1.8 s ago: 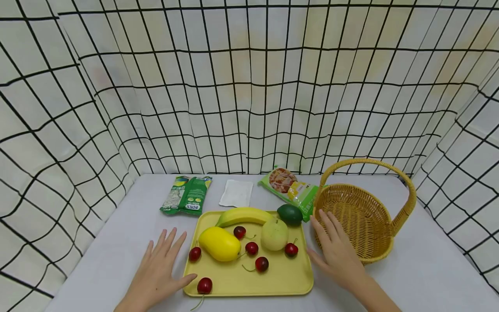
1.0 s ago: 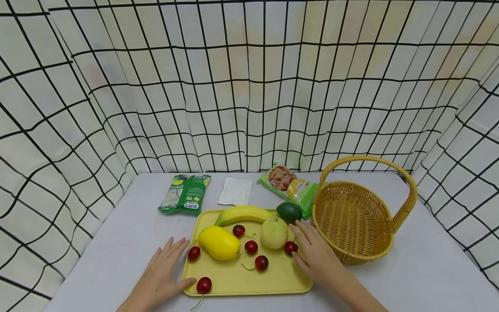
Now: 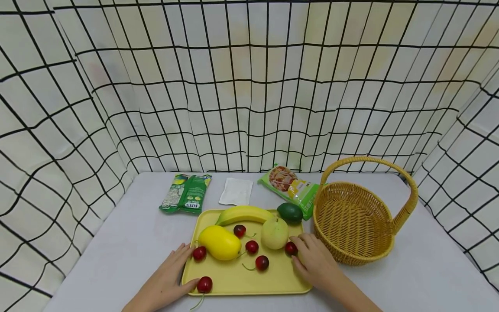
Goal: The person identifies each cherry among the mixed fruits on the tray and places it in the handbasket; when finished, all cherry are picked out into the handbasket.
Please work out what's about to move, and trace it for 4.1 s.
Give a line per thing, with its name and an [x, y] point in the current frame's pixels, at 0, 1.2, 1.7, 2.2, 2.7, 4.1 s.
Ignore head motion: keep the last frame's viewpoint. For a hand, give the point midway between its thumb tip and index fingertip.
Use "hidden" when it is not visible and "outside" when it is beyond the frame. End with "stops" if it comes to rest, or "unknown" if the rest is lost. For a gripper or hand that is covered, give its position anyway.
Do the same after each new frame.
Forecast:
red cherry: [291, 248] [291, 249] [292, 249] [291, 252] [292, 251] [316, 223]
right hand: [282, 246] [280, 248] [280, 249] [281, 251] [282, 250] [305, 222]

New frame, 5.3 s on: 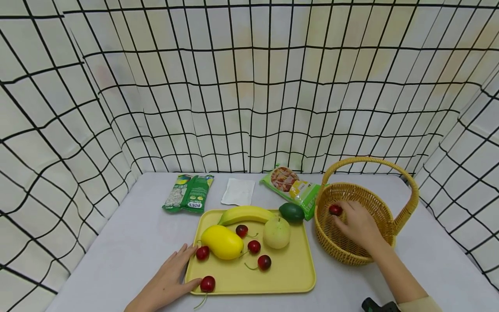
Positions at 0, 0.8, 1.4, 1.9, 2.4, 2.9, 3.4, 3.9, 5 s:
right hand: [324, 210] [326, 213] [324, 217] [325, 217] [325, 215] [325, 211] [326, 213] [317, 220] [281, 241]

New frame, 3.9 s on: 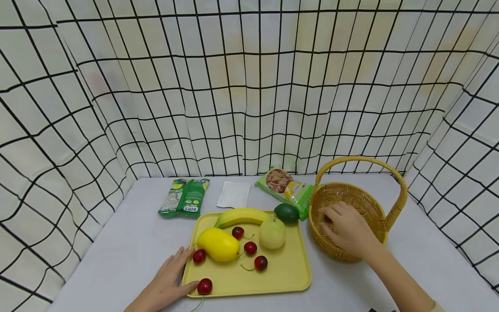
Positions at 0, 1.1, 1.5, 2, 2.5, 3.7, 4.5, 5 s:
right hand: [311, 219] [276, 240] [266, 249] [256, 258] [249, 265] [250, 266] [252, 268] [255, 264]

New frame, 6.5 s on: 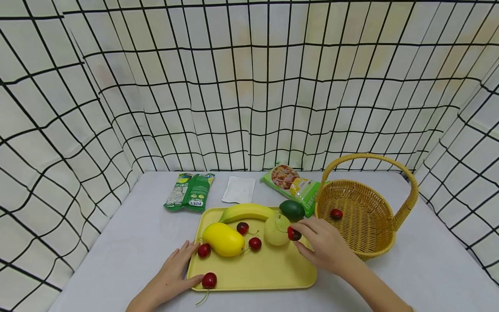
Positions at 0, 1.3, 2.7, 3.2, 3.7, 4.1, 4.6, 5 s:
red and black cherry: [294, 233] [332, 216] [343, 214] [342, 217] [343, 220] [343, 222] stops
right hand: [282, 234] [320, 217] [331, 215] [331, 217] stops

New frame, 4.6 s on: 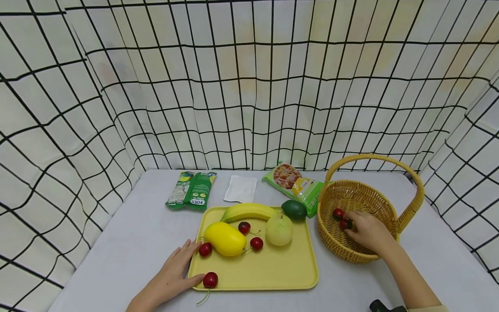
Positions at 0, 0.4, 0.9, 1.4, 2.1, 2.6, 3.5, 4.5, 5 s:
right hand: [334, 224] [334, 220] [334, 218] [329, 216] [307, 223] [290, 230] [263, 240] [249, 244] [247, 243]

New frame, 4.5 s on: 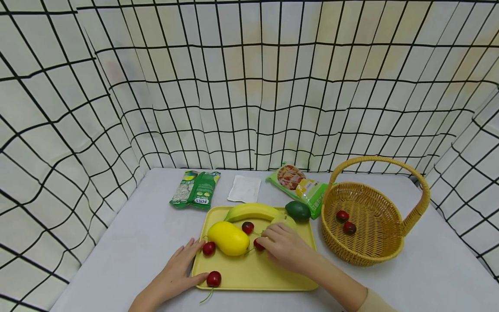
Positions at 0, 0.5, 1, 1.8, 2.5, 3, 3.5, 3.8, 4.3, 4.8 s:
right hand: [253, 244] [251, 243] [247, 242] [249, 241] [247, 243] [244, 247] [244, 249] [245, 251] [246, 253] [256, 245]

